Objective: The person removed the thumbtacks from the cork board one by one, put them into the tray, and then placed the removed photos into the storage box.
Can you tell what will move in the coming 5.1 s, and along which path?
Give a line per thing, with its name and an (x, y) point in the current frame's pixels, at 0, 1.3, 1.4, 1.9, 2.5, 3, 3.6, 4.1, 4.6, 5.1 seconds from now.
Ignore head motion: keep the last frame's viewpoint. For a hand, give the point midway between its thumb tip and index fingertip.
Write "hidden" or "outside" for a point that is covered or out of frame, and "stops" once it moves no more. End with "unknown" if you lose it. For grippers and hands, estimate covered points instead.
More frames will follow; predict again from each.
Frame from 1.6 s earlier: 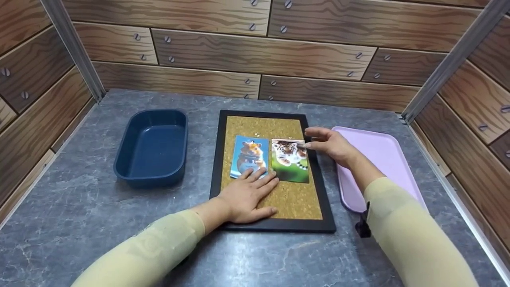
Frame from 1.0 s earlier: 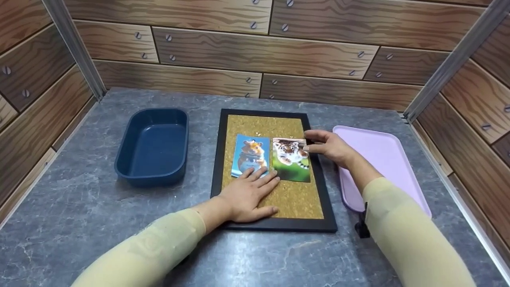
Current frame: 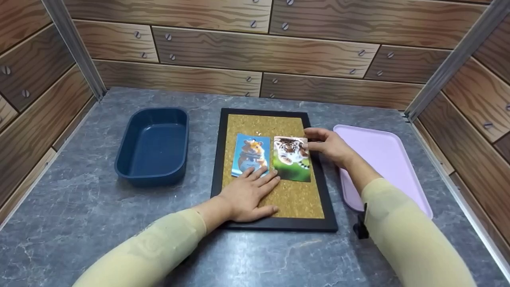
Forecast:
tiger photo: (292, 159) (291, 156) (291, 156) (291, 156) (292, 155) (294, 153) (294, 147) (289, 141) (272, 132) (252, 123)
right hand: (310, 143) (312, 148) (311, 149) (311, 151) (310, 150) (312, 148) (313, 144) (308, 138) (293, 130) (275, 120)

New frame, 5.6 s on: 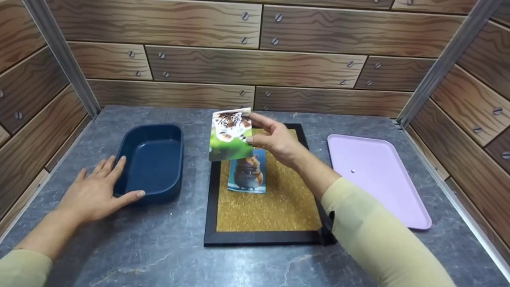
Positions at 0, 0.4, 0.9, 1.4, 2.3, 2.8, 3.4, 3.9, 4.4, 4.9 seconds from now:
tiger photo: (231, 135) (226, 134) (209, 133) (191, 136) (173, 144) (162, 151) (160, 157) (159, 161) (156, 165) (152, 166)
right hand: (256, 132) (250, 132) (235, 129) (216, 133) (198, 139) (186, 146) (182, 151) (181, 153) (180, 159) (176, 162)

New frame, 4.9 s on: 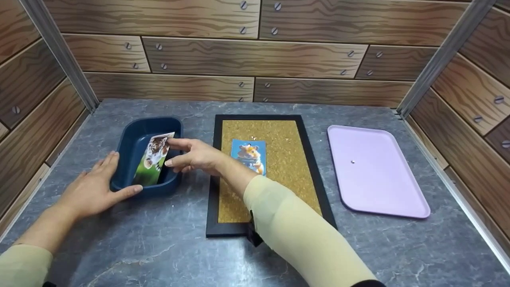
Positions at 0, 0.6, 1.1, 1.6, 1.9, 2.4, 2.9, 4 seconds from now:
right hand: (177, 155) (176, 156) (177, 155) (178, 154) (181, 150) (197, 138) (224, 131) (259, 131)

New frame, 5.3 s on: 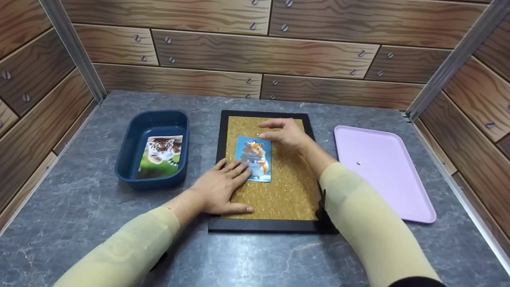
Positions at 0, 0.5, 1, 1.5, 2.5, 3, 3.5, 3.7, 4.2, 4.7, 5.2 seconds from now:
right hand: (267, 135) (265, 137) (263, 141) (261, 144) stops

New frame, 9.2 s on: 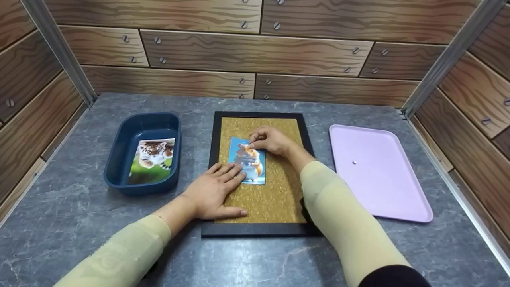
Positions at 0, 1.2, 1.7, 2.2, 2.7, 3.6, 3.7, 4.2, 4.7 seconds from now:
small metal thumbtack: (249, 143) (251, 139) (252, 137) (252, 135) (255, 130) (273, 121) (275, 121) (288, 122) (306, 120)
right hand: (258, 149) (259, 145) (260, 144) (262, 140) (264, 136) (282, 128) (284, 128) (296, 128) (314, 126)

